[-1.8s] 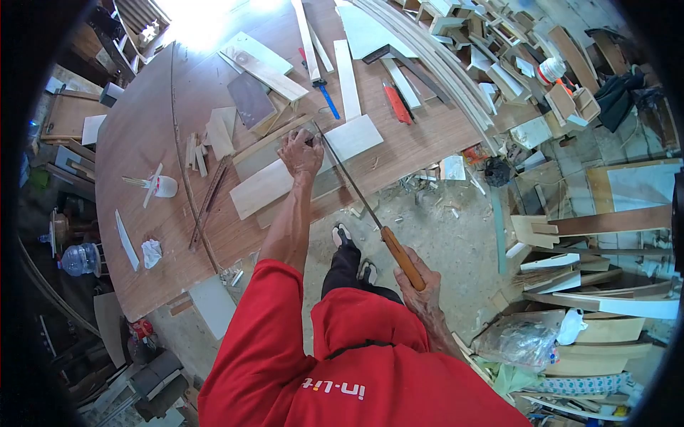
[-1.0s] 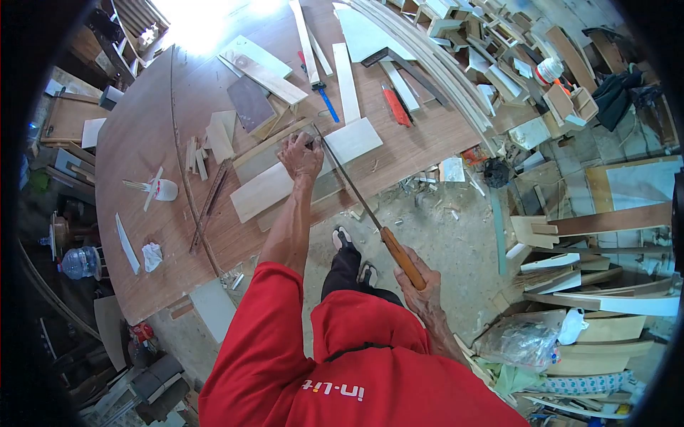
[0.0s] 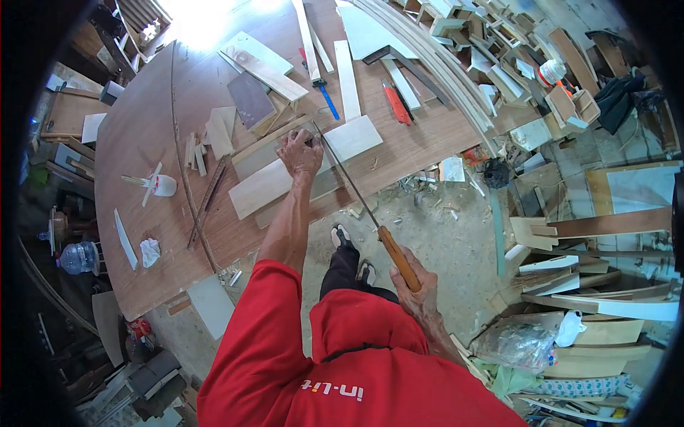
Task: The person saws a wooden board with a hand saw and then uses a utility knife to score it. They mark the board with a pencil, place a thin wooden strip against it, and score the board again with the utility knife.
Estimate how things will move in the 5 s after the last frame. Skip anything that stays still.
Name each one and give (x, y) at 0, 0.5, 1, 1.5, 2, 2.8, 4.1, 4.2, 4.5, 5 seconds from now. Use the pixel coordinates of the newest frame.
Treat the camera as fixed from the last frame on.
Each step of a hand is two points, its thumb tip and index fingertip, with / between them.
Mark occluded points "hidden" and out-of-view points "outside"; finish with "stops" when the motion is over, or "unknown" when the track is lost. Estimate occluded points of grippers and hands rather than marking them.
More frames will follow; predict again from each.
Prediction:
left hand: (318, 140)/(312, 139) (315, 145)/(311, 141) (318, 143)/(312, 139) (317, 141)/(311, 138) (318, 138)/(311, 138) (325, 160)/(312, 141) (325, 167)/(318, 144) stops

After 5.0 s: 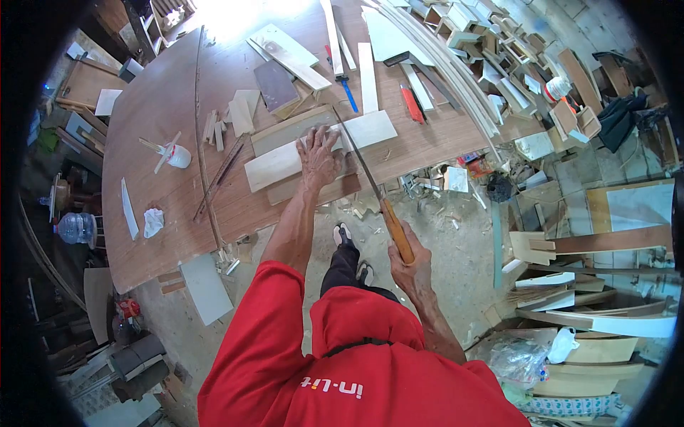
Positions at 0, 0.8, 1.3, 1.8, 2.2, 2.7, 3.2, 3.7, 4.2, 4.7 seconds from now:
hand saw with wooden handle: (376, 189) (378, 189) (384, 200) (379, 193) (379, 191) (385, 204) (380, 198) (378, 191) (386, 202) (384, 203)
right hand: (392, 245)/(400, 221) (395, 246)/(403, 221) (401, 256)/(409, 228) (400, 256)/(405, 231) (401, 245)/(408, 218) (399, 262)/(407, 236) (399, 256)/(406, 231) (398, 251)/(405, 227) (405, 256)/(411, 231) (408, 259)/(412, 232)

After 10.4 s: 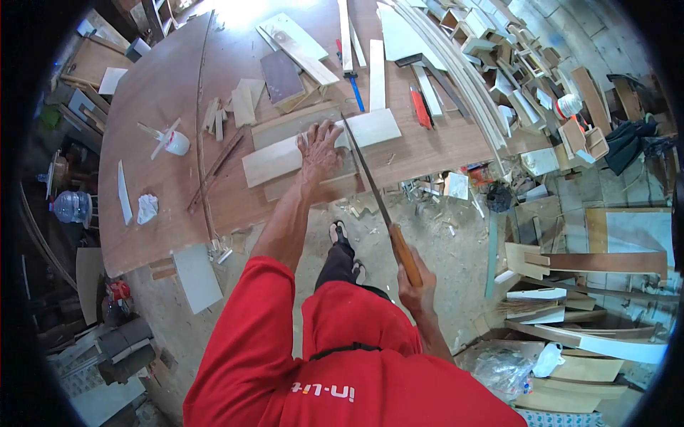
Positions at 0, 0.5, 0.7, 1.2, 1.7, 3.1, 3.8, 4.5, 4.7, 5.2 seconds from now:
hand saw with wooden handle: (385, 210) (383, 209) (383, 209) (392, 229) (383, 210) (385, 211) (391, 228) (384, 208) (388, 220) (391, 228)
right hand: (402, 270)/(410, 244) (402, 269)/(408, 243) (400, 269)/(407, 244) (409, 290)/(414, 266) (400, 273)/(406, 248) (404, 278)/(412, 253) (406, 283)/(411, 262) (403, 273)/(408, 247) (404, 278)/(410, 256) (404, 280)/(411, 257)

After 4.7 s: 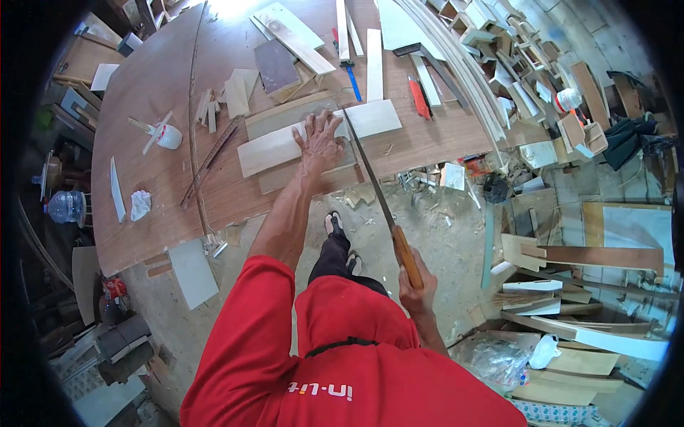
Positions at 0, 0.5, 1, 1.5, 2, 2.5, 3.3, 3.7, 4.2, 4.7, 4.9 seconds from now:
hand saw with wooden handle: (387, 212) (390, 221) (385, 211) (416, 205) (423, 203) (403, 208) (393, 213) (386, 211) (390, 218) (381, 203) (382, 205)
wide pale wooden board: (320, 137) (319, 137) (320, 136) (317, 137) (326, 124) (320, 135) stops
left hand: (340, 145)/(338, 120) (340, 144)/(338, 120) (341, 145)/(339, 120) (340, 135)/(333, 105) (338, 124)/(345, 109) (333, 125)/(330, 108) (340, 142)/(333, 119) stops
right hand: (404, 272)/(409, 248) (404, 273)/(410, 250) (403, 272)/(408, 250) (426, 273)/(438, 252) (432, 272)/(441, 251) (419, 274)/(430, 251) (409, 273)/(415, 251) (404, 271)/(409, 247) (406, 279)/(415, 252) (396, 268)/(404, 239) (400, 267)/(408, 239)

